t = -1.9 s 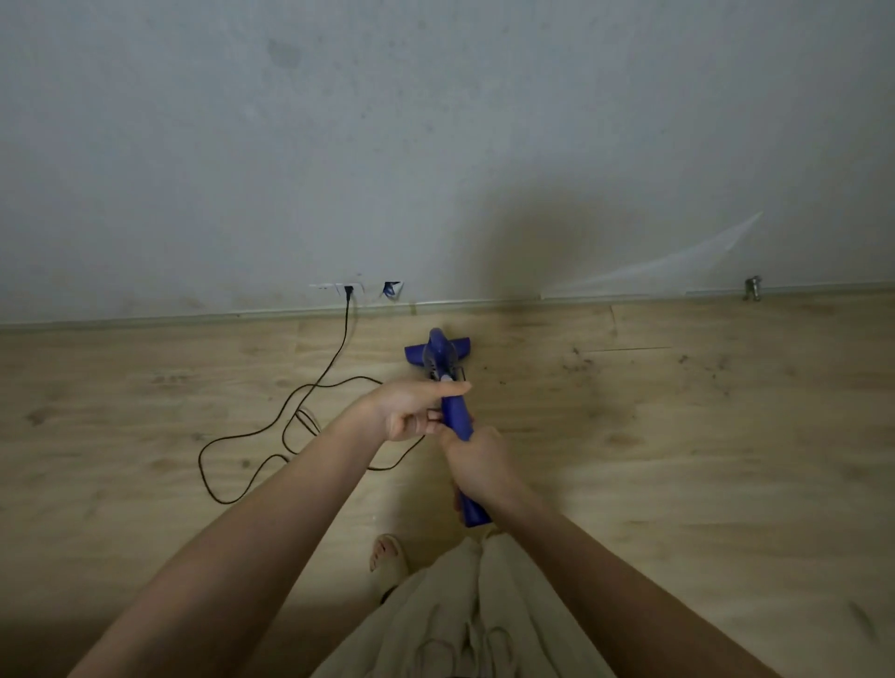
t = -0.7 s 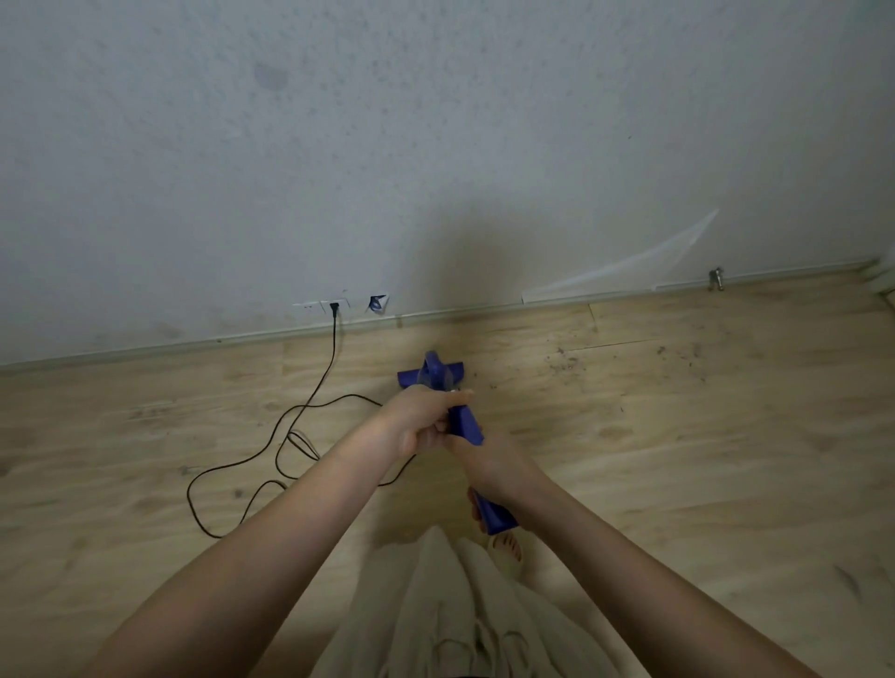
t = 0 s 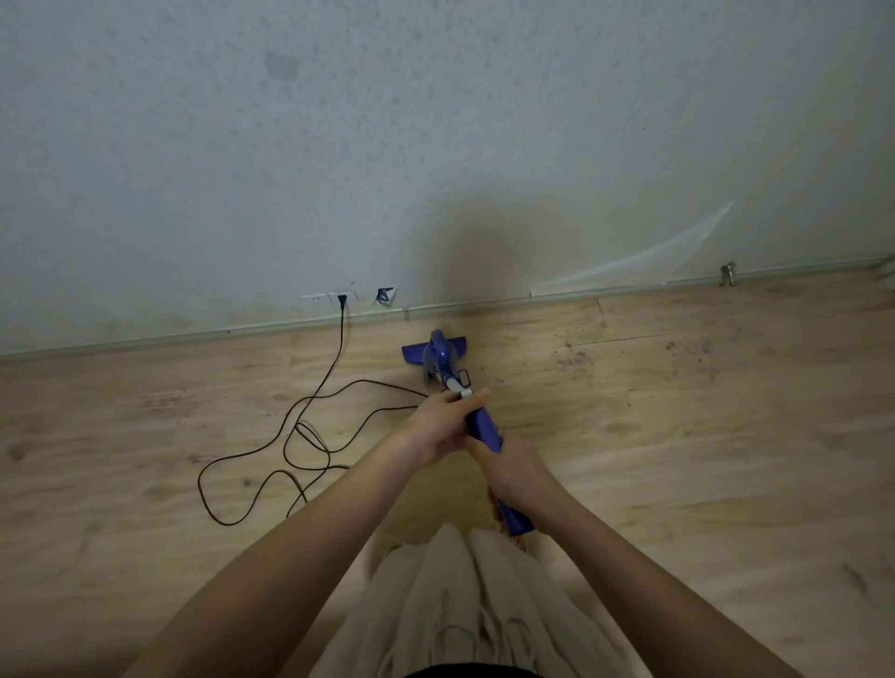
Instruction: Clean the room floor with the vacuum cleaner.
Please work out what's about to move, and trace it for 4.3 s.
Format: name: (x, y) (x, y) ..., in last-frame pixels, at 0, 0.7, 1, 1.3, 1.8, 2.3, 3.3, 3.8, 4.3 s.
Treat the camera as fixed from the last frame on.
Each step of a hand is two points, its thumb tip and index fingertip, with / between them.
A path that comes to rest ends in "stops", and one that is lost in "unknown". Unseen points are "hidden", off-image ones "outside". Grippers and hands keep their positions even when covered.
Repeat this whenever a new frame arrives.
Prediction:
blue corded stick vacuum cleaner: (443, 366) (447, 349) (451, 353) (459, 375) (467, 386) (458, 382) (536, 304) (529, 312) (526, 308)
left hand: (490, 395)/(487, 405) (482, 388)/(477, 388) (498, 393)/(490, 391) (536, 397)/(521, 400) (525, 413)/(511, 414) (500, 406)/(492, 410) (562, 335)/(555, 342) (559, 331)/(549, 340) (549, 326)/(542, 339)
right hand: (464, 435)/(473, 447) (460, 422)/(468, 434) (481, 426)/(486, 437) (516, 425)/(521, 444) (490, 439)/(485, 462) (467, 429)/(464, 445) (548, 362)/(545, 369) (550, 361)/(544, 370) (534, 356)/(531, 365)

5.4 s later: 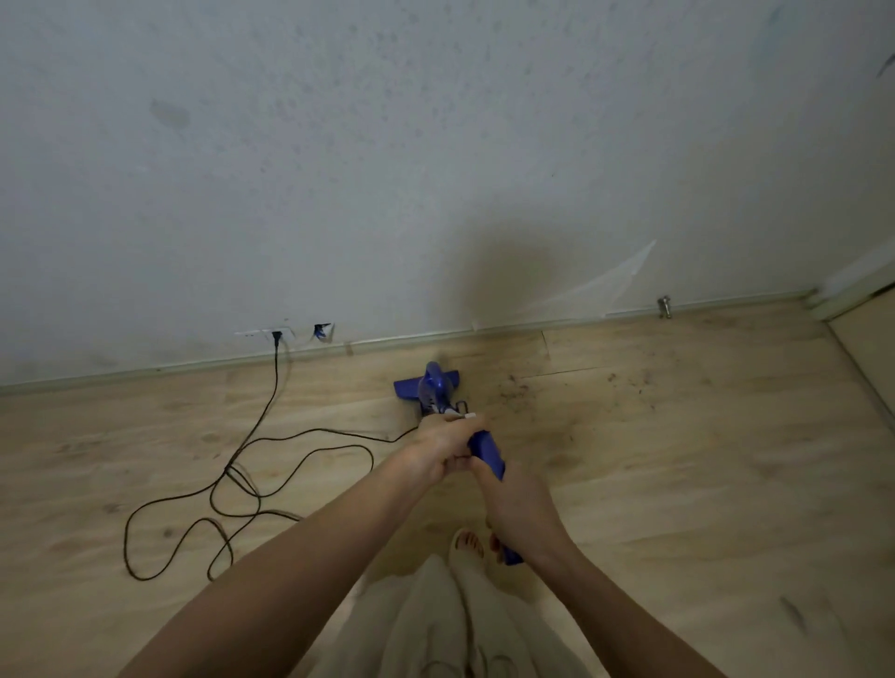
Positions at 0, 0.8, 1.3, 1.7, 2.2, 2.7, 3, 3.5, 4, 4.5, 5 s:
blue corded stick vacuum cleaner: (439, 397) (438, 395) (441, 389) (465, 356) (497, 332) (506, 353) (491, 340) (497, 359) (497, 355) (510, 378) (502, 369)
left hand: (489, 427)/(482, 430) (473, 419)/(470, 426) (492, 429)/(487, 433) (497, 383)/(491, 391) (509, 357)/(505, 365) (542, 370)/(526, 380) (526, 361)/(515, 368) (532, 384)/(518, 389) (529, 388)/(522, 389) (555, 402)/(542, 404) (537, 393)/(530, 398)
right hand: (472, 454)/(479, 480) (450, 446)/(453, 469) (472, 459)/(481, 479) (480, 407)/(480, 420) (496, 381)/(500, 398) (530, 397)/(536, 418) (514, 388)/(516, 408) (516, 409)/(522, 426) (511, 415)/(517, 430) (544, 426)/(550, 449) (521, 419)/(524, 441)

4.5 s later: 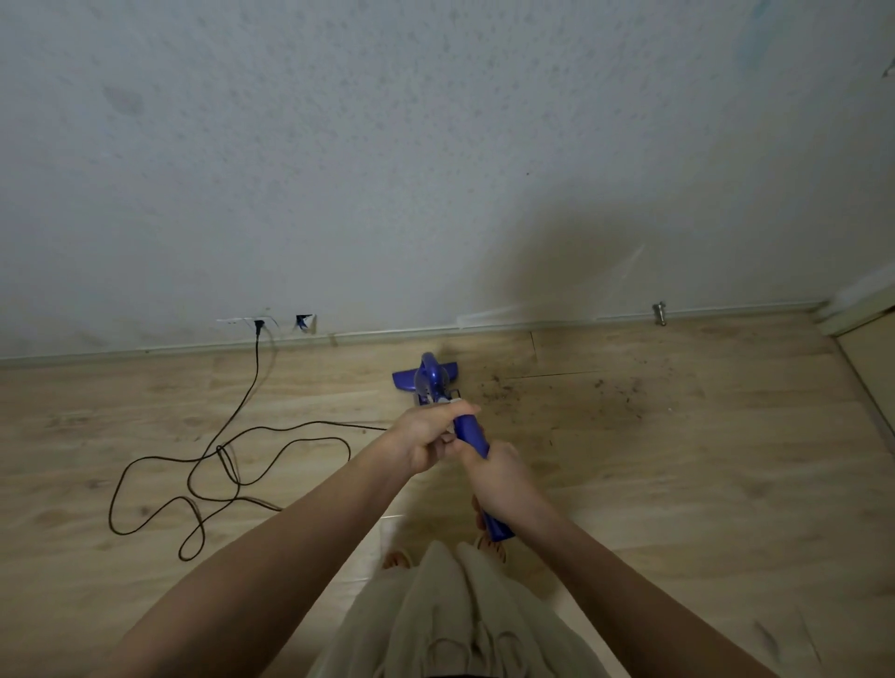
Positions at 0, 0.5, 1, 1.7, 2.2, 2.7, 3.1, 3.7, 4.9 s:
blue corded stick vacuum cleaner: (434, 386) (427, 376) (432, 372) (480, 401) (475, 393) (495, 381) (556, 349) (585, 377) (560, 376)
left hand: (483, 412)/(473, 413) (466, 402)/(459, 407) (473, 413)/(464, 415) (529, 447)/(518, 443) (515, 440)/(508, 438) (536, 416)/(528, 419) (585, 379)/(579, 383) (620, 400)/(607, 405) (597, 400)/(590, 410)
right hand: (457, 439)/(460, 463) (437, 430)/(440, 452) (436, 449)/(443, 474) (497, 477)/(497, 507) (481, 463)/(483, 491) (510, 442)/(514, 465) (569, 404)/(571, 428) (617, 429)/(619, 453) (581, 435)/(585, 458)

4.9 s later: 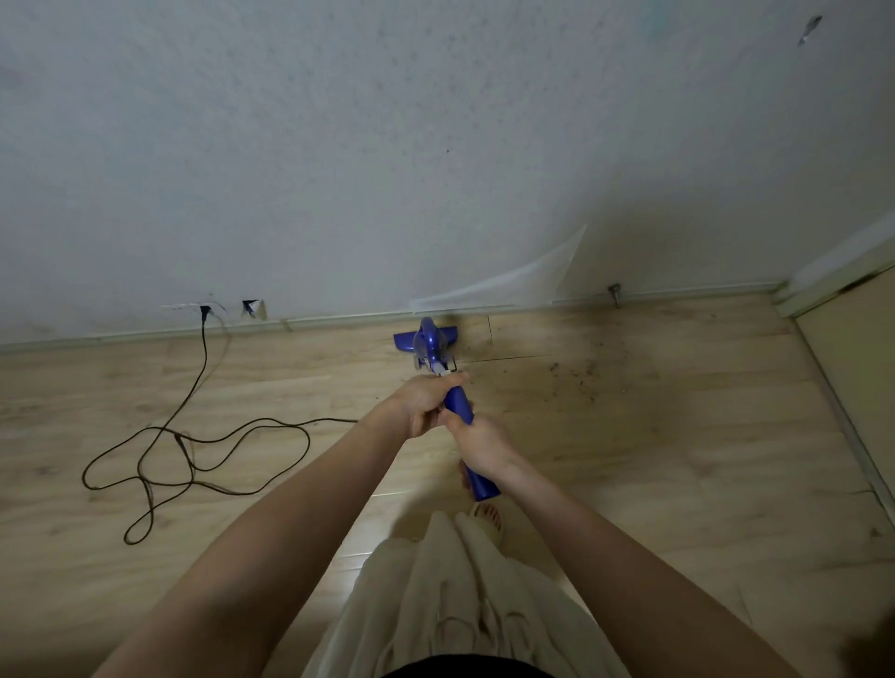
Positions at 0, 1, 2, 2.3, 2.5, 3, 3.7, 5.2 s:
blue corded stick vacuum cleaner: (432, 352) (428, 336) (492, 365) (507, 363) (513, 342) (553, 296) (568, 332) (582, 333)
left hand: (472, 376)/(468, 386) (439, 371)/(433, 376) (551, 392)/(542, 392) (559, 391)/(545, 394) (557, 366)/(545, 370) (597, 313)/(581, 321) (609, 364)/(598, 369) (612, 365)/(603, 371)
right hand: (444, 411)/(451, 434) (404, 395)/(410, 420) (535, 415)/(536, 451) (538, 412)/(536, 445) (537, 384)/(543, 408) (589, 327)/(595, 353) (601, 383)/(605, 404) (606, 386)/(612, 410)

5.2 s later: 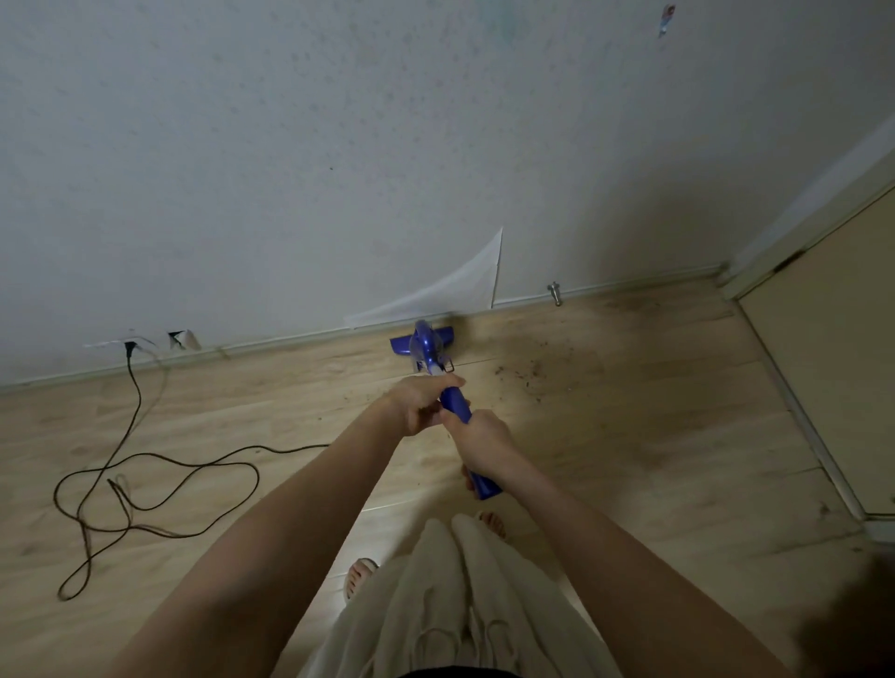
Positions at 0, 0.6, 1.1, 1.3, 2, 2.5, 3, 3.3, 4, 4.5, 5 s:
blue corded stick vacuum cleaner: (428, 354) (444, 340) (440, 359) (441, 367) (476, 418) (505, 393) (595, 332) (633, 336) (596, 329) (573, 317) (580, 323)
left hand: (469, 383)/(462, 389) (475, 366)/(468, 372) (480, 397)/(472, 403) (499, 401)/(489, 407) (522, 464)/(503, 458) (546, 418)/(528, 420) (645, 353)/(629, 358) (658, 358)/(642, 364) (623, 349)/(607, 363) (599, 347)/(588, 361) (623, 352)/(610, 362)
right hand: (444, 409)/(454, 433) (453, 393)/(461, 419) (457, 427)/(469, 447) (477, 430)/(490, 453) (491, 490)/(489, 517) (520, 443)/(519, 476) (636, 373)/(639, 403) (653, 380)/(652, 403) (616, 368)/(626, 395) (587, 371)/(596, 402) (613, 377)/(618, 405)

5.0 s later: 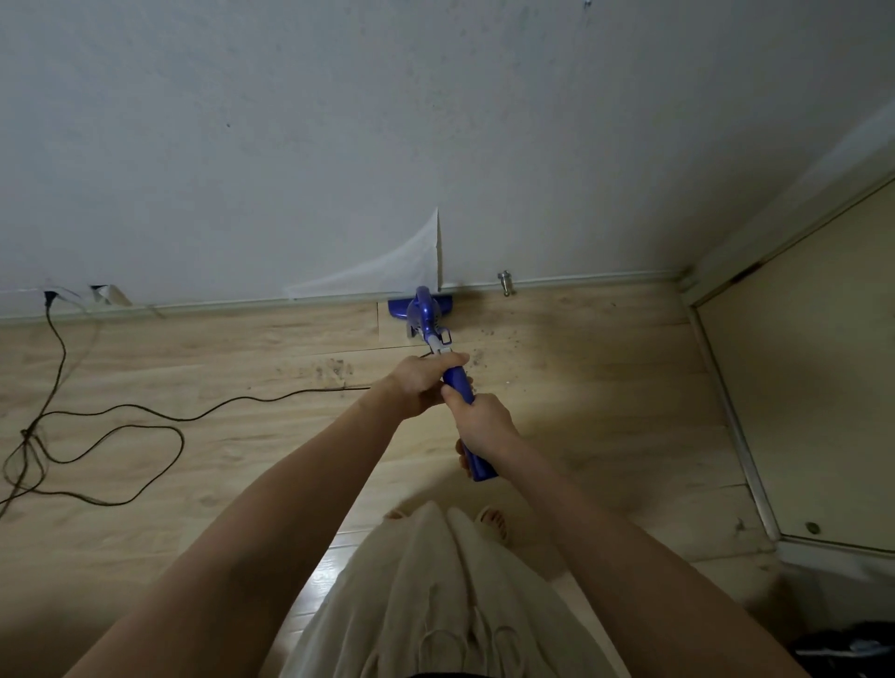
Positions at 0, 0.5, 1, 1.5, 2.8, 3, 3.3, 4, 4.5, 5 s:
blue corded stick vacuum cleaner: (428, 324) (474, 358) (469, 329) (470, 291) (496, 323) (497, 315) (501, 307) (544, 357) (527, 350) (527, 354)
left hand: (472, 360)/(463, 368) (523, 395)/(513, 397) (513, 354)/(502, 360) (515, 320)/(504, 327) (545, 344)/(536, 353) (548, 331)/(540, 342) (552, 339)/(539, 343) (587, 398)/(568, 395) (569, 385)/(549, 381) (569, 394)/(547, 390)
right hand: (447, 387)/(454, 416) (497, 419)/(499, 452) (489, 376)/(494, 398) (494, 341)/(502, 365) (530, 368)/(540, 393) (534, 351)/(544, 379) (539, 357)/(551, 384) (568, 416)/(565, 448) (549, 401)/(550, 424) (554, 416)/(553, 439)

